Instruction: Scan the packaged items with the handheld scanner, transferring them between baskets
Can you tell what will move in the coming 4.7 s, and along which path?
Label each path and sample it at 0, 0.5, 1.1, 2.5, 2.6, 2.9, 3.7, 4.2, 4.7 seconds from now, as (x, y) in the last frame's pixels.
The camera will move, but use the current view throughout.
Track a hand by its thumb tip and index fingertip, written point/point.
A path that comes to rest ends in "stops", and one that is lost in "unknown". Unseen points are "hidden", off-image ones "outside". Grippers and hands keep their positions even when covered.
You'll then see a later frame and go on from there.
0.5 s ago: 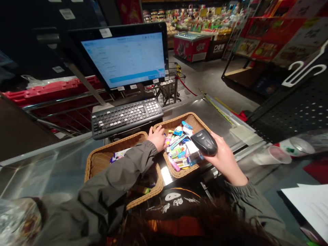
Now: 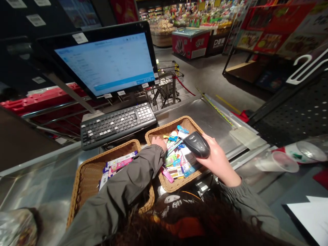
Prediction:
black handheld barcode scanner: (197, 145) (194, 143) (168, 154) (121, 192) (123, 191) (128, 188) (149, 170) (195, 142) (198, 135)
pink candy pack: hidden hidden (136, 143) (86, 179) (90, 178) (103, 180) (133, 184) (134, 188) (134, 188)
left hand: (166, 146)/(167, 143) (170, 147)/(165, 145) (131, 150)/(127, 147) (79, 191)/(73, 181) (84, 191)/(79, 180) (96, 190)/(92, 180) (128, 199)/(130, 187) (145, 173)/(143, 166) (170, 146)/(169, 144)
right hand: (195, 154)/(196, 137) (193, 152)/(194, 136) (171, 165)/(167, 149) (127, 207)/(115, 193) (129, 206)/(119, 191) (135, 201)/(124, 187) (154, 182)/(147, 166) (192, 154)/(193, 138) (196, 145)/(196, 131)

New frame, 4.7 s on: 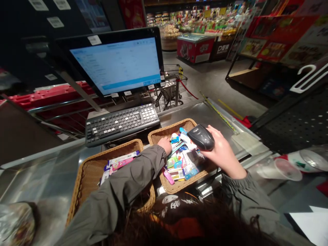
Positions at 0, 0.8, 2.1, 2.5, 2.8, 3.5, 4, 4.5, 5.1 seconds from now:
black handheld barcode scanner: (201, 137) (199, 135) (123, 163) (117, 168) (124, 168) (147, 169) (194, 147) (203, 138) (201, 136)
white and dark blue candy stick pack: hidden hidden (107, 134) (105, 135) (110, 145) (136, 178) (139, 181) stops
left hand: (172, 148)/(171, 145) (174, 150)/(170, 145) (78, 151)/(83, 143) (73, 155)/(78, 146) (83, 161)/(87, 154) (123, 185)/(125, 179) (144, 174)/(143, 169) (174, 155)/(171, 150) (171, 149)/(171, 142)
right hand: (199, 147)/(200, 133) (196, 146)/(198, 134) (131, 177)/(119, 163) (125, 182)/(114, 169) (130, 182)/(121, 170) (153, 181)/(147, 168) (192, 159)/(193, 144) (201, 150)/(202, 136) (200, 147)/(200, 134)

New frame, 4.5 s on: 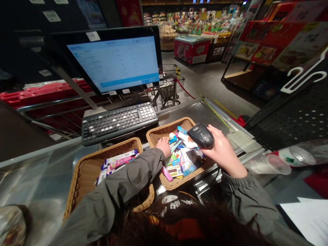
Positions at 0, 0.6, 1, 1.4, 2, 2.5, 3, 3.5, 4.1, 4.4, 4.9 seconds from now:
black handheld barcode scanner: (201, 135) (199, 133) (187, 142) (150, 165) (126, 180) (126, 181) (132, 179) (136, 176) (142, 176) (167, 153) (204, 133)
blue rainbow-striped candy pack: (175, 146) (176, 143) (160, 136) (123, 146) (87, 159) (85, 165) (103, 179) (113, 189) (121, 187) hidden hidden
left hand: (173, 153)/(169, 148) (170, 147)/(170, 140) (148, 143)/(148, 139) (112, 155)/(110, 152) (83, 167)/(80, 162) (85, 169)/(84, 164) (104, 182)/(104, 175) (114, 192)/(117, 179) (117, 196)/(120, 180) (140, 177)/(141, 166) (181, 147)/(179, 147)
right hand: (199, 146)/(200, 133) (198, 144)/(198, 131) (187, 153)/(184, 137) (155, 176)/(146, 161) (131, 193)/(120, 176) (130, 195)/(121, 177) (138, 191)/(129, 177) (144, 186)/(135, 176) (149, 185)/(143, 178) (168, 164)/(165, 149) (201, 143)/(204, 128)

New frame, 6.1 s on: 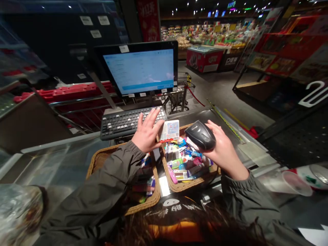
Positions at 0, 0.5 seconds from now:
black handheld barcode scanner: (200, 135) (158, 148)
small white and red box: (170, 131) (128, 127)
left hand: (162, 142)/(164, 123) (123, 143)/(117, 118)
right hand: (199, 146)/(199, 132) (164, 159)/(156, 146)

